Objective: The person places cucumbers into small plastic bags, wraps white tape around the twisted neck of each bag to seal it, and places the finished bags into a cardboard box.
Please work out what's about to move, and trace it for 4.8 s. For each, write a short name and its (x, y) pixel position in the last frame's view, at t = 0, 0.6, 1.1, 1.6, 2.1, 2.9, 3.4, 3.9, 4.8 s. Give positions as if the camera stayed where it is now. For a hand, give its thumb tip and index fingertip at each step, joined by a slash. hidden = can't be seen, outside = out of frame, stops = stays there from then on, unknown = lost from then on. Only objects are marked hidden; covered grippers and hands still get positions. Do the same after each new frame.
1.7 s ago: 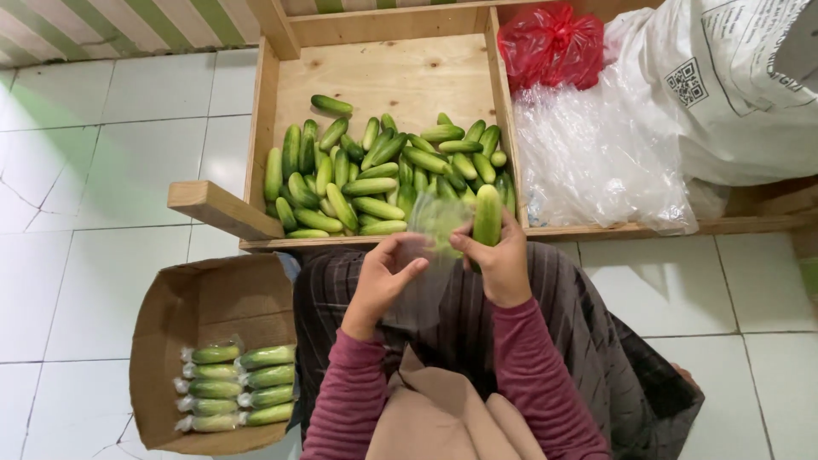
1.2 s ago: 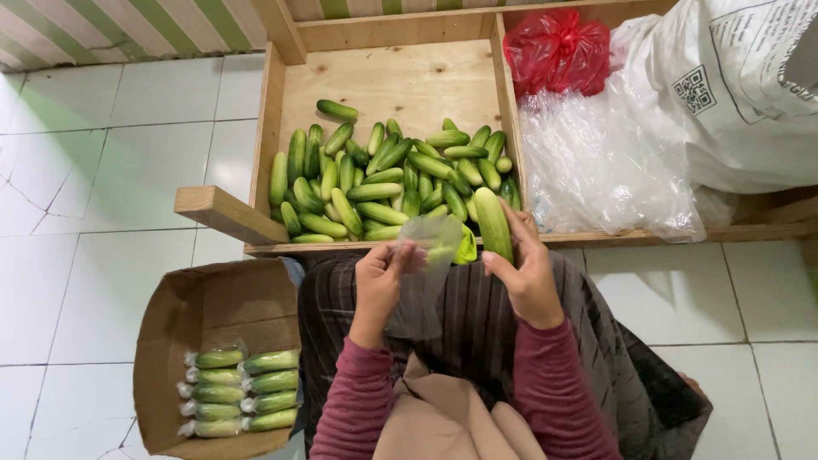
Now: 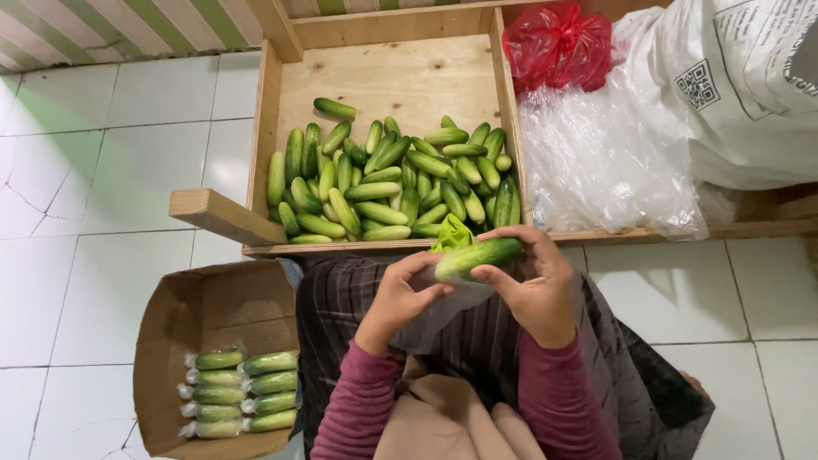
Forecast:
pale green cucumber with dark tip: (478, 258) (426, 271) (440, 292) (416, 261) (405, 271) (392, 274) (429, 284) (432, 289) (412, 271)
small clear plastic bag: (435, 304) (435, 311) (452, 299) (388, 212) (375, 212) (382, 227) (454, 265) (457, 275) (397, 223)
left hand: (455, 289)/(449, 256) (445, 282)/(444, 268) (468, 317)/(464, 286) (432, 260)/(419, 246) (415, 255)/(409, 250) (419, 254)/(406, 255) (457, 301)/(449, 286) (458, 309)/(451, 296) (438, 256)/(432, 246)
right hand: (473, 268)/(499, 230) (435, 291)/(431, 252) (456, 280)/(440, 266) (434, 288)/(431, 258) (425, 289)/(425, 283) (440, 279)/(436, 256) (481, 238)/(481, 225) (498, 229)/(491, 222) (416, 277)/(418, 255)

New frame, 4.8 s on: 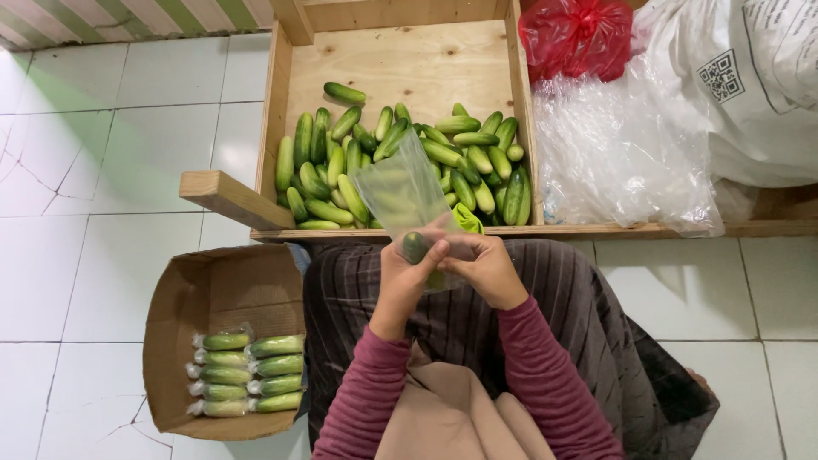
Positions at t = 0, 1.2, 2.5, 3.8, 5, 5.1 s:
pale green cucumber with dark tip: (422, 257) (417, 259) (434, 297) (409, 244) (419, 244) (417, 240)
small clear plastic bag: (408, 208) (402, 208) (468, 256) (383, 190) (399, 192) (397, 191)
left hand: (449, 242)/(442, 232) (426, 245)/(418, 236) (463, 285)/(462, 277) (395, 210)/(419, 211) (421, 215)/(400, 199) (419, 214)/(395, 200)
right hand: (426, 263)/(428, 241) (445, 250)/(445, 246) (550, 206)/(536, 195) (420, 261)/(418, 238) (429, 255)/(427, 227) (424, 260)/(425, 227)

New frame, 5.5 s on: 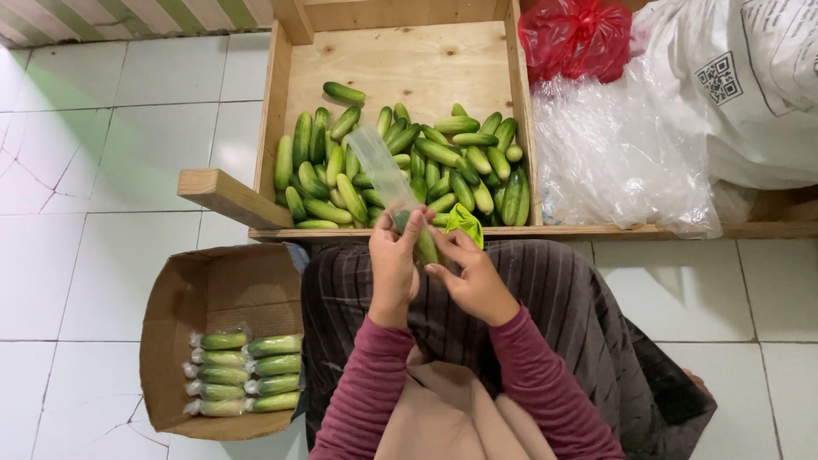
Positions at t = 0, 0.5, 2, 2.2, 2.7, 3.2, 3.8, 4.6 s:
pale green cucumber with dark tip: (418, 240) (422, 282) (433, 324) (436, 317) (450, 302) (465, 287) (475, 242) (450, 235)
small clear plastic bag: (397, 198) (400, 241) (460, 290) (460, 288) (476, 261) (469, 273) (470, 241) (445, 233)
left hand: (420, 212)/(408, 201) (378, 207)/(405, 230) (481, 275)/(476, 296) (473, 283)/(475, 292) (471, 276)/(470, 267) (469, 272)/(466, 261) (432, 221)/(429, 215) (421, 222)/(420, 226)
right hand: (424, 268)/(425, 228) (435, 286)/(422, 267) (508, 245)/(501, 244) (518, 244)/(507, 246) (522, 248)/(517, 246) (510, 251)/(517, 236) (443, 249)/(441, 241) (428, 252)/(429, 252)

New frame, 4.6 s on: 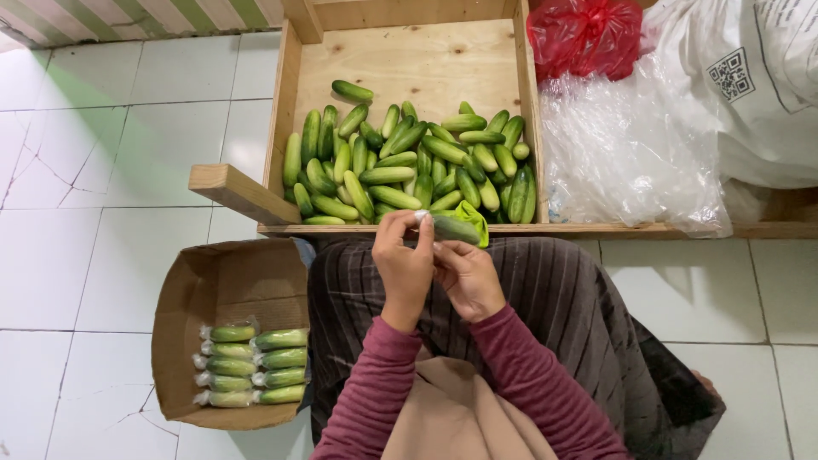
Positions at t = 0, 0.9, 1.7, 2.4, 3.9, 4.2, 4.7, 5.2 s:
pale green cucumber with dark tip: (454, 230) (469, 285) (465, 277) (453, 258) (483, 280) (473, 292) (420, 253) (324, 291)
small clear plastic bag: (449, 227) (467, 279) (464, 270) (449, 249) (482, 272) (474, 285) (416, 249) (320, 290)
left hand: (425, 216)/(424, 220) (466, 251)/(455, 241) (463, 257)/(454, 247) (449, 242)/(442, 234) (491, 262)/(480, 227) (483, 263)/(475, 228) (398, 228)/(376, 205) (277, 285)/(279, 271)
right hand: (432, 246)/(434, 247) (464, 233)/(465, 238) (458, 249)/(460, 220) (456, 241)/(453, 237) (496, 222)/(490, 231) (487, 224)/(485, 230) (446, 250)/(427, 250) (337, 307)/(332, 292)

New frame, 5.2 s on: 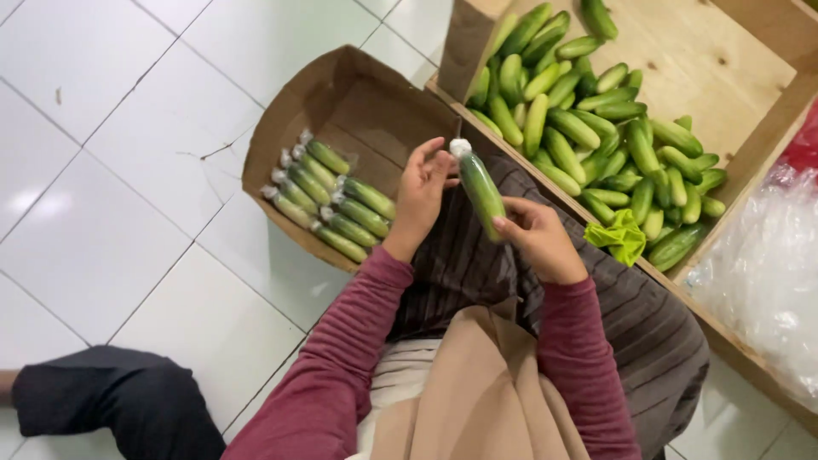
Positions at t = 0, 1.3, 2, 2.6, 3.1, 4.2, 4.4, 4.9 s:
pale green cucumber with dark tip: (482, 194) (374, 186) (376, 184) (375, 185) (372, 183) (381, 185) stops
small clear plastic bag: (479, 190) (372, 184) (373, 182) (372, 183) (369, 181) (378, 183) stops
lime green cloth: (617, 238) (617, 238) (617, 238) (617, 238) (617, 238) (607, 224) (602, 218) (593, 218)
left hand: (445, 154)/(442, 140) (388, 227)/(382, 203) (387, 230)/(386, 207) (388, 231)/(386, 207) (384, 233)/(384, 210) (596, 206)/(598, 197) (597, 186)/(600, 179) (598, 113)/(600, 100)
right hand: (486, 219)/(484, 200) (391, 196)/(398, 189) (398, 192)/(403, 195) (398, 195)/(401, 194) (392, 194)/(399, 188) (591, 237)/(616, 219) (590, 229)/(602, 217) (591, 227)/(599, 219)

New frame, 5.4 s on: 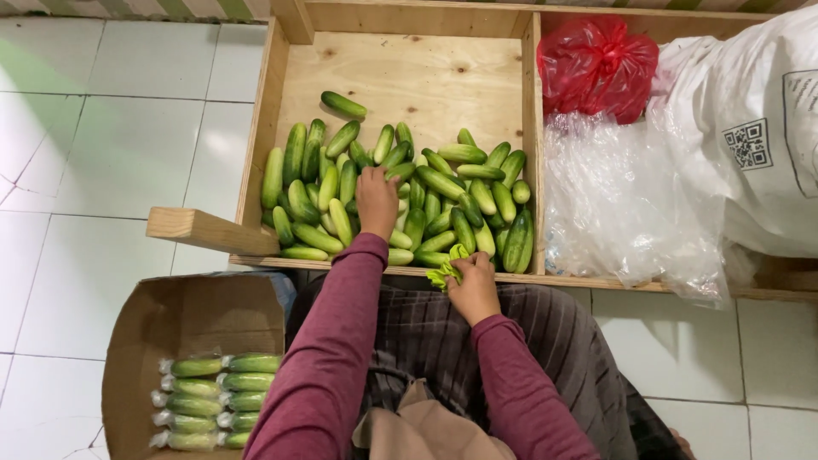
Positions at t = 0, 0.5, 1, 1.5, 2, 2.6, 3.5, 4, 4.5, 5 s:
lime green cloth: (447, 268) (452, 270) (402, 310) (432, 273) (420, 290) (417, 295) (406, 308) (410, 297) (428, 279) (398, 308)
green cucumber: (399, 172) (400, 257) (408, 264) (427, 293) (420, 294) (417, 294) (410, 274) (414, 274) (420, 294) (413, 261)
left hand: (397, 178)/(386, 172) (362, 242)/(386, 237) (396, 254)/(410, 258) (427, 266)/(432, 265) (420, 263)/(427, 259) (415, 262)/(421, 258) (396, 253)/(408, 245) (407, 259)/(417, 247) (424, 262)/(434, 256) (399, 246)/(407, 244)
right hand: (450, 278)/(452, 265) (461, 282)/(462, 264) (399, 320)/(404, 288) (434, 278)/(435, 258) (427, 299)/(421, 278) (422, 304)/(418, 282) (406, 313)/(400, 293) (410, 304)/(408, 283) (427, 285)/(428, 266) (413, 316)/(395, 292)

